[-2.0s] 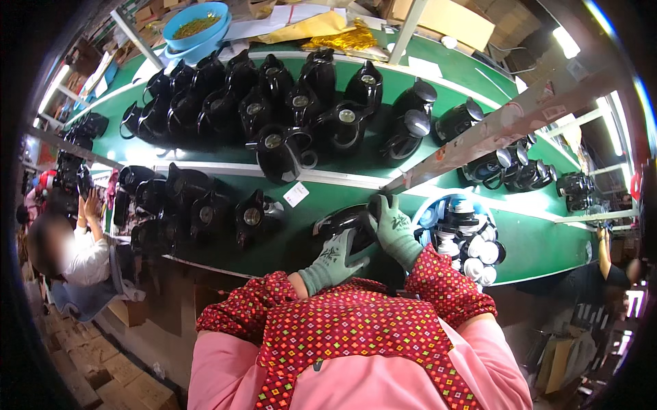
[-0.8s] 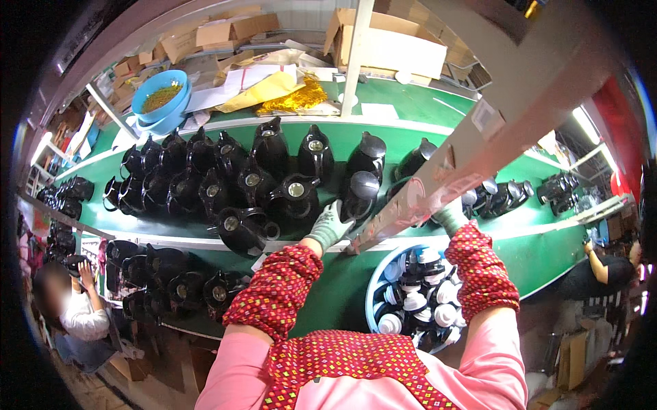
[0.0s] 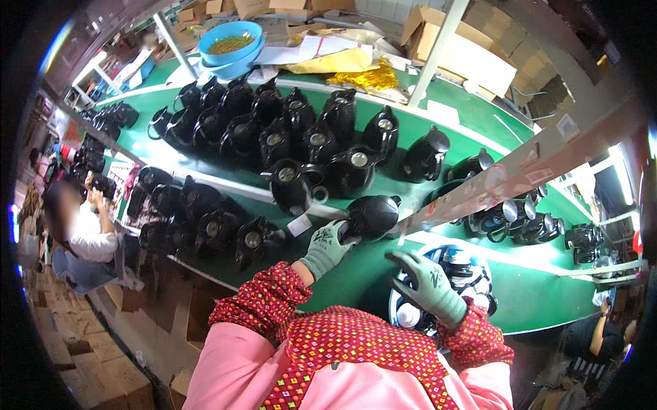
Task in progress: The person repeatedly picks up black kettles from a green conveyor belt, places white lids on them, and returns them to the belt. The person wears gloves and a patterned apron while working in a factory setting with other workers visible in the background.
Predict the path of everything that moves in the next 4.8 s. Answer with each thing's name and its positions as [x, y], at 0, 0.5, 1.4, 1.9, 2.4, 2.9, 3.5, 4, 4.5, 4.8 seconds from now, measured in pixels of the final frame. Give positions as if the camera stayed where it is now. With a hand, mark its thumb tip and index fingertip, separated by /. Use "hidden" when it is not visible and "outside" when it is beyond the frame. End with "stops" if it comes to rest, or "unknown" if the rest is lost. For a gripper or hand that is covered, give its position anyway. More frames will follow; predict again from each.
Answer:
black kettle: [370, 217] [352, 256] [358, 260] [363, 258] [366, 258] [362, 260] [348, 259] [341, 258] [341, 257] [340, 250]
left hand: [355, 241]/[348, 225] [347, 280]/[343, 260] [365, 287]/[364, 271] [368, 283]/[366, 268] [370, 286]/[367, 270] [364, 286]/[363, 271] [355, 294]/[353, 267] [340, 288]/[336, 269] [354, 291]/[348, 272] [338, 272]/[339, 264]
right hand: [390, 282]/[392, 255] [372, 276]/[373, 235] [396, 288]/[385, 262] [386, 273]/[403, 238] [393, 270]/[408, 240] [392, 287]/[383, 248] [362, 258]/[375, 230] [350, 263]/[348, 234] [345, 248]/[356, 227] [350, 264]/[361, 232]

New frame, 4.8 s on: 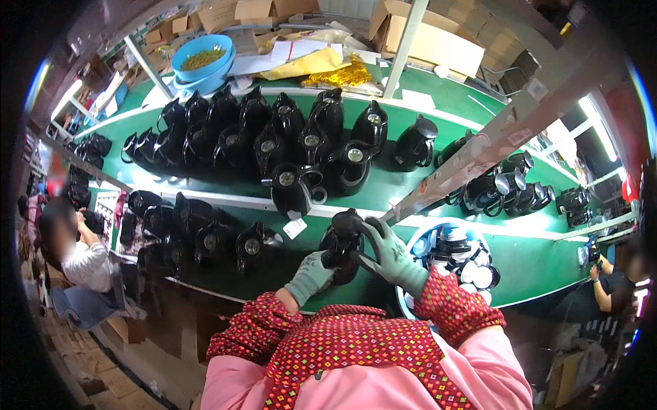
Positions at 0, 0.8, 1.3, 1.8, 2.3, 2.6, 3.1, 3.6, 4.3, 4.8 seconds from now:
black kettle: [344, 244] [359, 183] [420, 166] [412, 168] stops
black kettle: [291, 189] [291, 189] [291, 189] [291, 189] [291, 189] [291, 189] [291, 189] [291, 189] [301, 193] [311, 188]
black and white kettle lid: hidden hidden hidden hidden hidden hidden hidden [423, 257] [290, 176] [304, 173]
black and white kettle lid: hidden hidden hidden hidden hidden hidden hidden hidden [377, 237] [387, 148]
left hand: [345, 267]/[344, 260] [365, 163]/[363, 158] [379, 160]/[393, 167] [378, 183]/[372, 177] [434, 272]/[449, 239] [446, 275]/[463, 244] [455, 265]/[467, 238] [423, 270]/[428, 240] [297, 194]/[301, 165] [309, 200]/[319, 169]
right hand: [357, 255]/[363, 223] [419, 292]/[419, 280] [427, 287]/[427, 277] [479, 279]/[488, 267] [480, 264]/[492, 254] [479, 261]/[487, 252] [472, 260]/[479, 243] [487, 256]/[491, 240] [387, 253]/[387, 220] [383, 152]/[390, 134]

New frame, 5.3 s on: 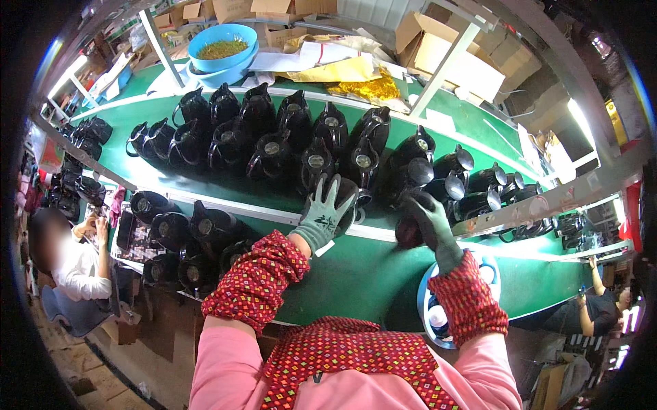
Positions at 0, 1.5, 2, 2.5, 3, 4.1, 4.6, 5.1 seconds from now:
black kettle: [339, 205] [346, 262] [346, 257] [346, 256] [346, 256] [389, 283] [388, 282] [382, 274]
black and white kettle lid: [337, 192] [348, 255] [348, 251] [350, 256] [350, 256] [421, 281] [424, 280] [412, 267]
black and white kettle lid: [413, 217] [428, 138] [427, 141] [434, 142] stops
left hand: [339, 222]/[357, 192] [352, 288]/[363, 251] [355, 287]/[352, 246] [347, 317]/[342, 296] [376, 271]/[377, 261] [385, 310]/[383, 289] [385, 309]/[384, 288] [378, 287]/[375, 267]
right hand: [408, 200]/[407, 192] [424, 131]/[427, 122] [431, 157]/[420, 128] [453, 142]/[459, 135] [455, 285]/[452, 276] [422, 298]/[409, 276] [418, 291]/[418, 269] [408, 285]/[407, 251]

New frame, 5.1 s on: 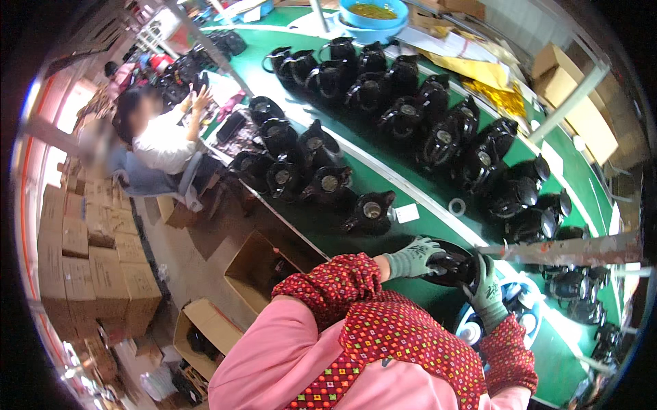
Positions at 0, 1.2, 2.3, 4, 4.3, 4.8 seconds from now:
black kettle: [448, 262] [441, 263] [592, 236] [559, 172] stops
black and white kettle lid: [475, 271] [464, 250] [606, 277] [564, 169] stops
left hand: [438, 274]/[444, 254] [428, 296]/[428, 265] [388, 212]/[391, 192] [488, 217]/[494, 180] [507, 217]/[497, 193] [507, 228]/[501, 211]
right hand: [463, 287]/[478, 253] [454, 251]/[468, 238] [604, 271]/[616, 269] [517, 337]/[524, 328] [529, 323]/[535, 314] [524, 212]/[535, 187]

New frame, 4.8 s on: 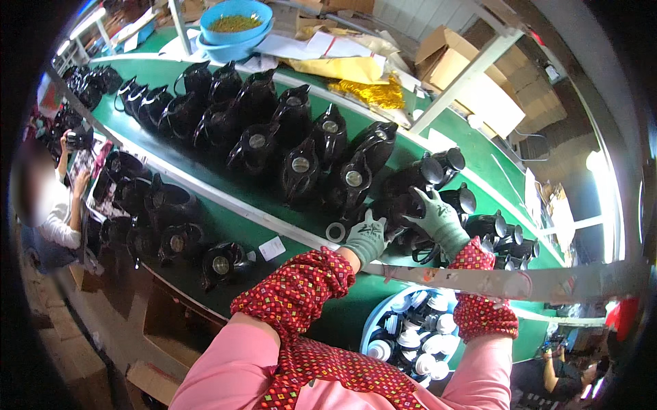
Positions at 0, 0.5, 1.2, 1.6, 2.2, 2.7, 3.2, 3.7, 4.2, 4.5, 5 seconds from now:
black kettle: [394, 213] [395, 215] [394, 216] [395, 217] [398, 216] [402, 217] [409, 218] [402, 217] [395, 222] stops
left hand: [391, 238]/[381, 220] [393, 241]/[386, 223] [395, 240]/[387, 224] [392, 240]/[388, 226] [398, 239]/[390, 227] [397, 240]/[391, 229] [400, 241]/[394, 230] [394, 244]/[389, 230] [388, 245]/[383, 229] [388, 249]/[382, 229] [386, 252]/[382, 231]
right hand: [406, 218]/[417, 187] [407, 229]/[408, 187] [423, 228]/[397, 202] [427, 223]/[398, 206] [408, 221]/[415, 188] [425, 222]/[403, 203] [420, 218]/[427, 192] [416, 233]/[404, 198] [395, 219]/[409, 193] [399, 230]/[404, 198] [394, 226]/[408, 196]

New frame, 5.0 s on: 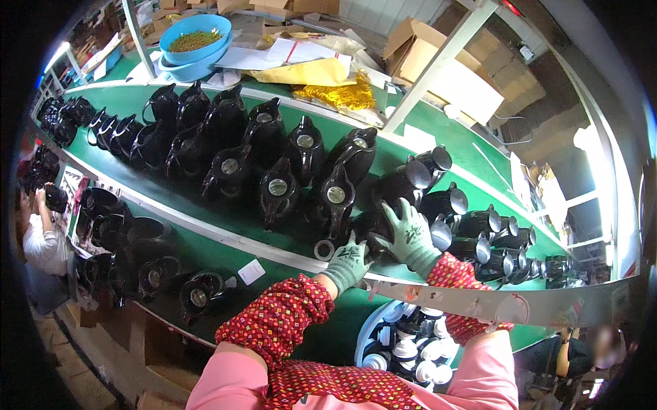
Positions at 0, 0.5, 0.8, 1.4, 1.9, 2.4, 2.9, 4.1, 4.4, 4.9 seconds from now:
black kettle: [374, 228] [374, 230] [382, 222] [389, 225] stops
black kettle: [352, 154] [352, 154] [352, 154] [350, 158] [366, 159] [369, 165] stops
black and white kettle lid: [389, 219] [389, 218] [396, 211] hidden hidden [407, 220] stops
pair of black and white lids: hidden hidden hidden hidden hidden hidden [401, 339] [306, 289] [246, 249] [270, 269]
black and white kettle lid: hidden hidden hidden hidden hidden hidden [427, 337] [387, 355] [332, 246] [400, 139]
left hand: [370, 263]/[364, 242] [373, 263]/[366, 239] [345, 238]/[320, 217] [333, 250]/[323, 240] [340, 231]/[329, 222] [334, 282]/[331, 254] [390, 345]/[414, 323] [298, 306]/[304, 262] [241, 252]/[242, 223] [264, 276]/[266, 239]
right hand: [375, 236]/[386, 203] [378, 230]/[388, 202] [384, 222]/[384, 189] [360, 173]/[360, 150] [375, 175]/[370, 151] [448, 304]/[455, 293] [417, 343]/[423, 328] [401, 361]/[389, 332] [325, 266]/[341, 229] [383, 147]/[393, 128]

